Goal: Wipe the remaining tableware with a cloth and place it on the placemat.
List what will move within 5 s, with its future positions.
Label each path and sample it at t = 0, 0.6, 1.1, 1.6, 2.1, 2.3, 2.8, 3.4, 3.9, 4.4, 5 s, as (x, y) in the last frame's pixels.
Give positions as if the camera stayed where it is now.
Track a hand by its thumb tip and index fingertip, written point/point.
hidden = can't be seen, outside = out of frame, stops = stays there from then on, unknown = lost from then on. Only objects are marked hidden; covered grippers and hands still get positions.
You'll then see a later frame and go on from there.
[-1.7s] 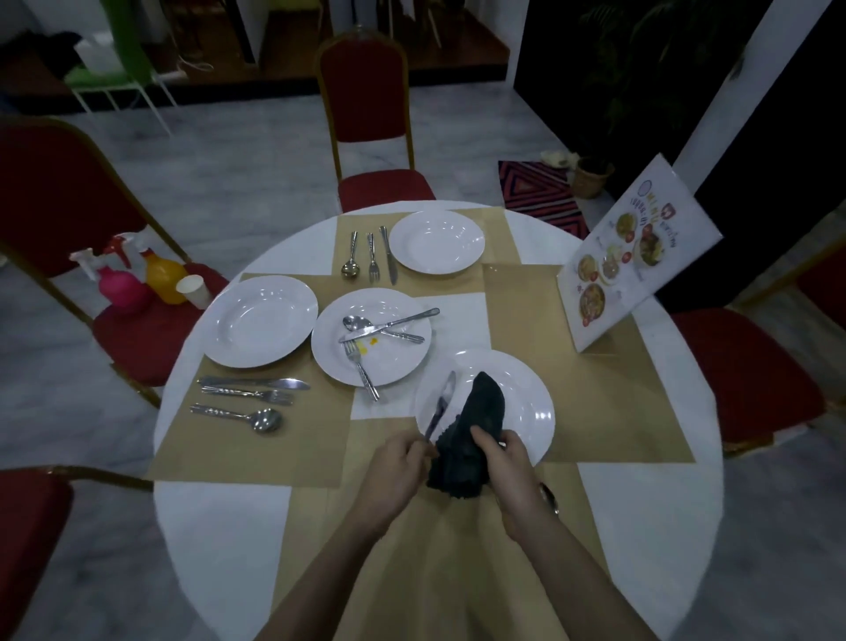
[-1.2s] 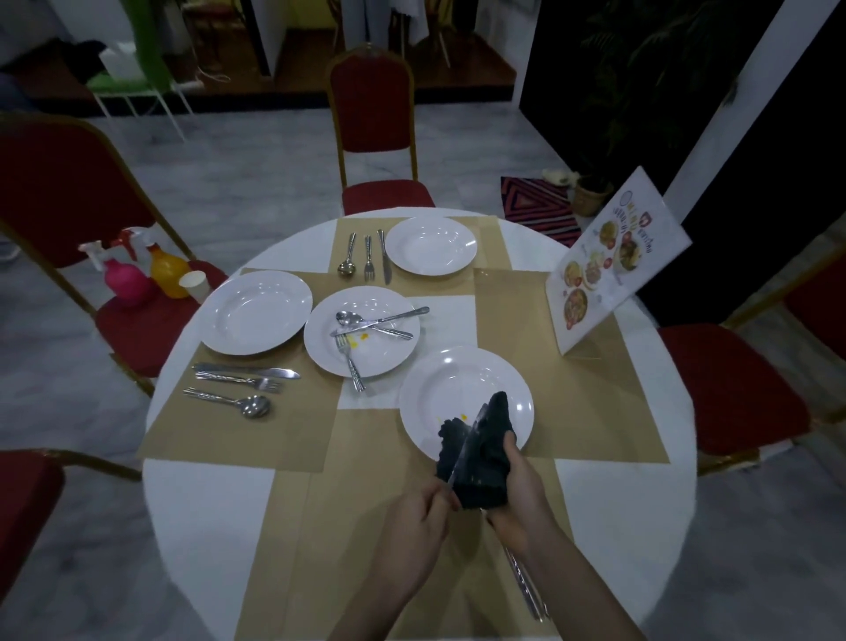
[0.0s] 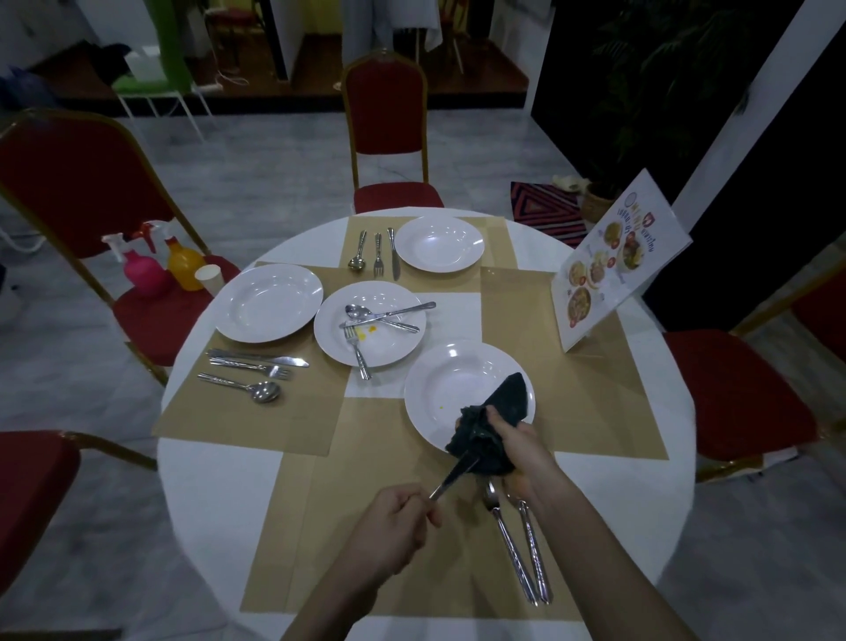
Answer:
dark green cloth: (486, 426) (461, 456) (451, 453) (457, 444) (469, 451) (448, 463) (464, 443) (473, 436) (464, 431) (494, 394) (473, 434)
silver table knife: (447, 482) hidden hidden (441, 483) (446, 487) (447, 481) (451, 467) (455, 450) (457, 411) (473, 450) (463, 433)
left hand: (423, 501)/(438, 526) (432, 483)/(437, 507) (437, 490)/(450, 510) (433, 489)/(445, 513) (436, 498)/(447, 520) (423, 488)/(427, 511) (439, 483)/(444, 504) (445, 473)/(451, 503) (447, 465)/(459, 485) (456, 480)/(457, 512) (424, 461)/(433, 486)
right hand: (484, 406)/(481, 419) (468, 439)/(448, 441) (449, 438)/(437, 444) (455, 423)/(451, 435) (469, 429)/(465, 438) (438, 450)/(432, 460) (457, 436)/(448, 442) (461, 426)/(449, 429) (454, 433)/(438, 443) (491, 376)/(483, 384) (458, 434)/(448, 434)

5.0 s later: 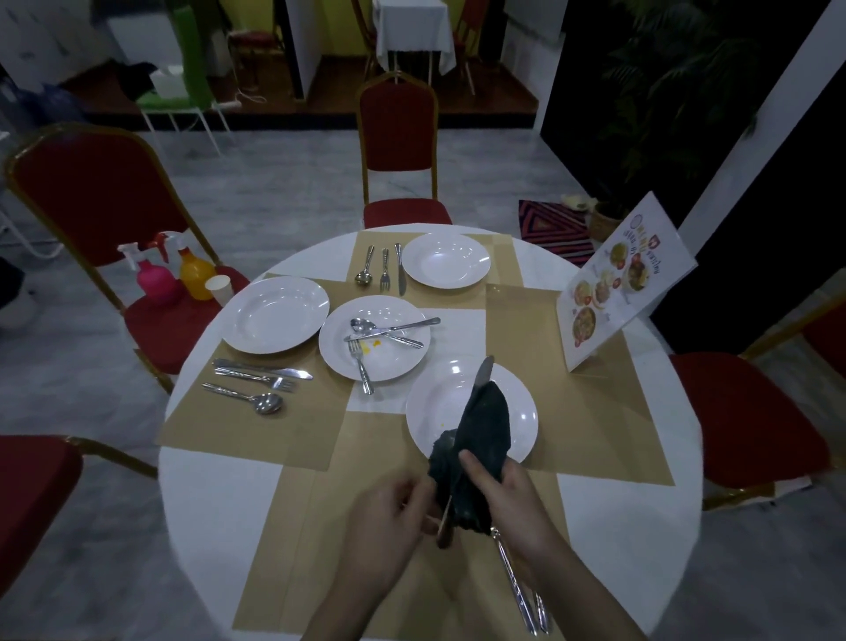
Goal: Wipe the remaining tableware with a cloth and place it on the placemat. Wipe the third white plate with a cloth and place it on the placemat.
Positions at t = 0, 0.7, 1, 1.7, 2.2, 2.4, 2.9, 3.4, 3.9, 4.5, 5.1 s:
dark green cloth: (473, 453) (468, 519) (458, 512) (592, 590) (599, 594) (592, 589) (566, 575) (599, 589) (614, 595) (607, 571) (557, 473)
silver table knife: (464, 452) (430, 476) (427, 477) (449, 544) (480, 575) (479, 559) (473, 556) stops
silver fork: (510, 571) (510, 571) (510, 571) (510, 571) (510, 571) (510, 571) (510, 571) (541, 531) (527, 547) (511, 571) (511, 571)
silver spoon: (539, 601) (539, 601) (539, 601) (539, 601) (539, 601) (539, 601) (539, 601) (539, 601) (539, 601) (555, 532) (537, 567)
left hand: (424, 479)/(432, 505) (412, 439)/(422, 453) (408, 437)/(419, 452) (444, 495)/(441, 516) (466, 523)/(461, 546) (467, 510)/(462, 525) (470, 567)/(460, 576) (530, 564)/(516, 553) (518, 577)/(524, 569) (531, 545)/(536, 532) (439, 442)/(442, 428)
right hand: (458, 453)/(448, 452) (457, 516)/(450, 516) (444, 510)/(439, 513) (579, 581)/(572, 582) (588, 581)/(577, 577) (582, 576)/(572, 572) (554, 562)/(547, 559) (587, 575)/(580, 571) (604, 577)/(600, 574) (597, 554)/(589, 550) (552, 468)/(556, 452)

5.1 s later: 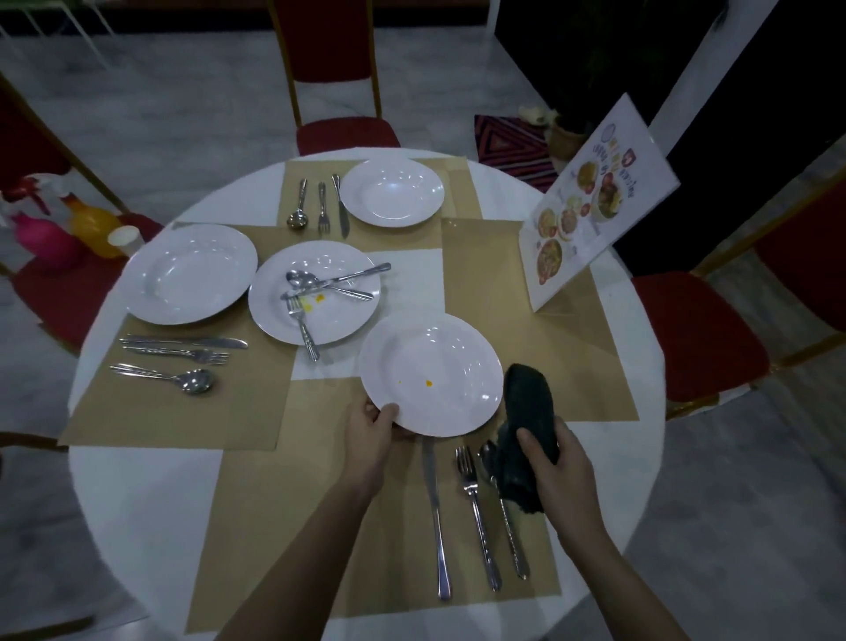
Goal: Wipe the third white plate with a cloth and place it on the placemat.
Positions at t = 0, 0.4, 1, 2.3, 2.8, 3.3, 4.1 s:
dark green cloth: (525, 434) (440, 348) (389, 402) (435, 411) (431, 406) (418, 409) (454, 439)
white plate: (431, 374) (459, 407) (434, 410) (419, 439) (411, 429) (412, 434) (409, 455)
left hand: (396, 410)/(398, 394) (398, 447)/(397, 432) (383, 471)/(369, 428) (369, 506)/(356, 458) (361, 492)/(352, 451) (360, 491)/(352, 449) (362, 524)/(347, 468)
right hand: (520, 430)/(524, 411) (456, 367)/(457, 325) (398, 425)/(388, 403) (464, 411)/(448, 382) (461, 402)/(448, 380) (435, 409)/(435, 393) (491, 443)/(478, 435)

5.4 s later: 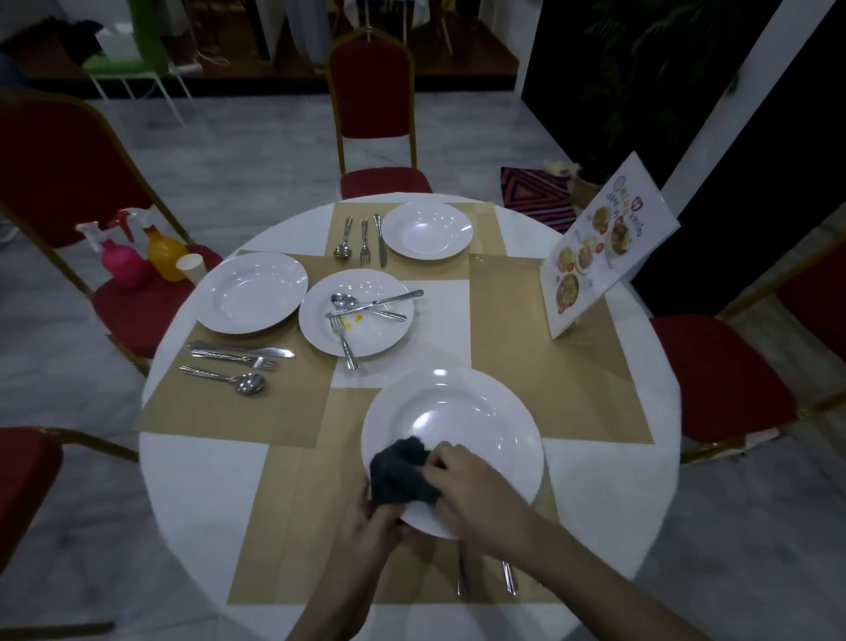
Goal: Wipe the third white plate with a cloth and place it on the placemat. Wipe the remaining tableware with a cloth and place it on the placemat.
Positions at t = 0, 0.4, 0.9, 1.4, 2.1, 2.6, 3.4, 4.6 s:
dark green cloth: (402, 473) (404, 458) (412, 451) (423, 439) (430, 485) (410, 475) (481, 461) (544, 458)
white plate: (452, 452) (458, 450) (465, 456) (489, 455) (442, 459) (447, 445) (394, 476) (374, 490)
left hand: (412, 502)/(407, 462) (420, 498)/(410, 458) (419, 505)/(417, 465) (436, 505)/(438, 470) (402, 517)/(395, 468) (406, 502)/(401, 459) (330, 500)/(335, 476) (445, 496)/(450, 501)
right hand: (430, 494)/(423, 483) (420, 474)/(417, 447) (431, 465)/(420, 444) (444, 456)/(436, 434) (473, 491)/(458, 485) (450, 487)/(437, 480) (509, 490)/(498, 462) (549, 455)/(538, 446)

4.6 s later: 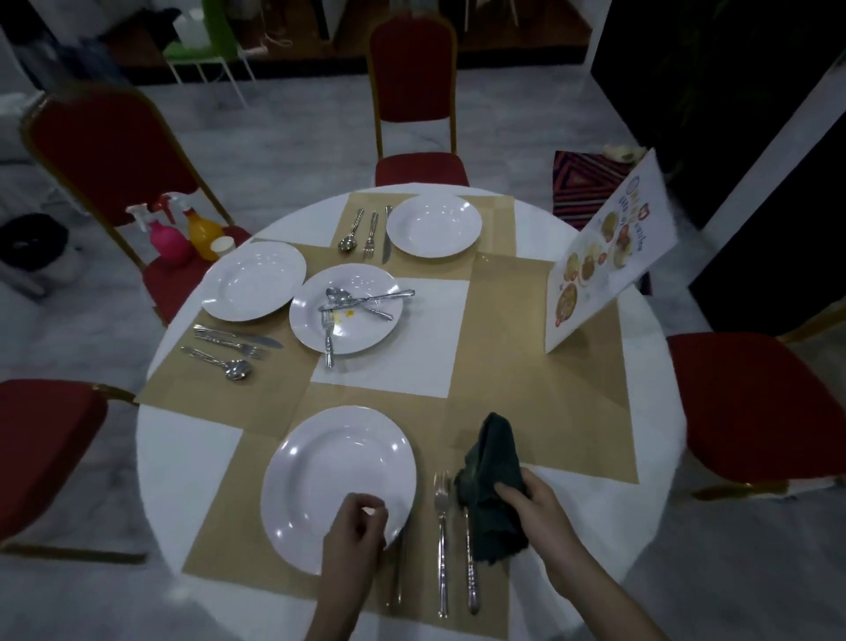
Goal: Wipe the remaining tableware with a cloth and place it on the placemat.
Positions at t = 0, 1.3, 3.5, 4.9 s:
dark green cloth: (492, 486) (680, 386) (626, 276) (499, 313)
menu stand: (605, 251) (605, 251) (572, 171) (554, 195)
left hand: (382, 510)/(384, 516) (598, 394)/(597, 392) (580, 258)/(578, 265) (400, 336)/(404, 338)
right hand: (496, 484)/(489, 472) (675, 377)/(672, 378) (622, 271)/(611, 270) (488, 302)/(481, 308)

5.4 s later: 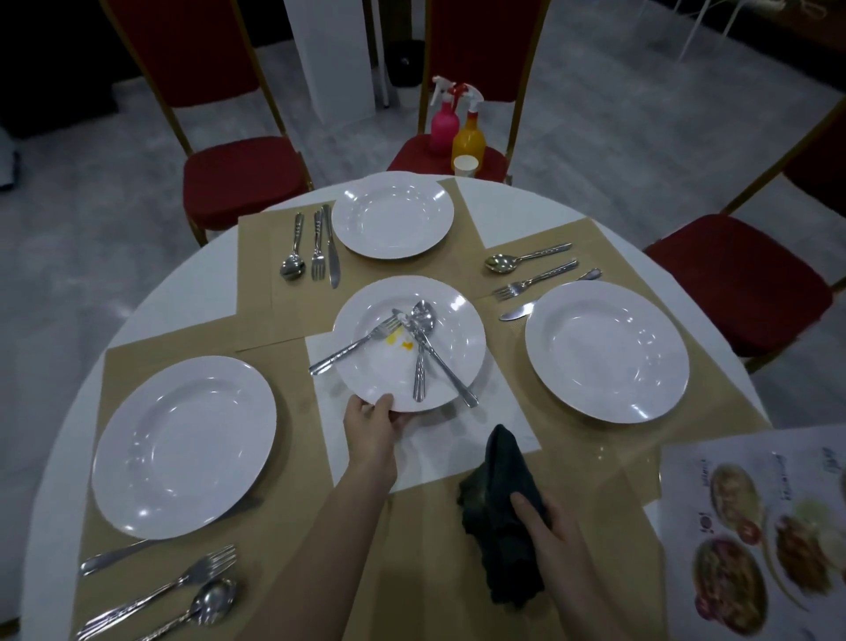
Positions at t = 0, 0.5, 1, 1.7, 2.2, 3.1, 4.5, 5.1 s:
dark green cloth: (504, 515) (516, 521) (535, 529) (493, 542) outside (511, 608) outside outside
white plate with yellow stains: (408, 344) (411, 384) stops
silver table knife: (438, 359) (438, 359) (431, 401) (458, 552) outside outside outside outside
left hand: (392, 399)/(386, 388) (369, 452)/(354, 457) (449, 427)/(442, 440) (446, 584)/(459, 613) outside outside outside outside
right hand: (509, 492)/(502, 480) (525, 499)/(515, 490) (546, 502)/(535, 492) (510, 524)/(489, 517) outside (505, 593)/(498, 591) outside outside

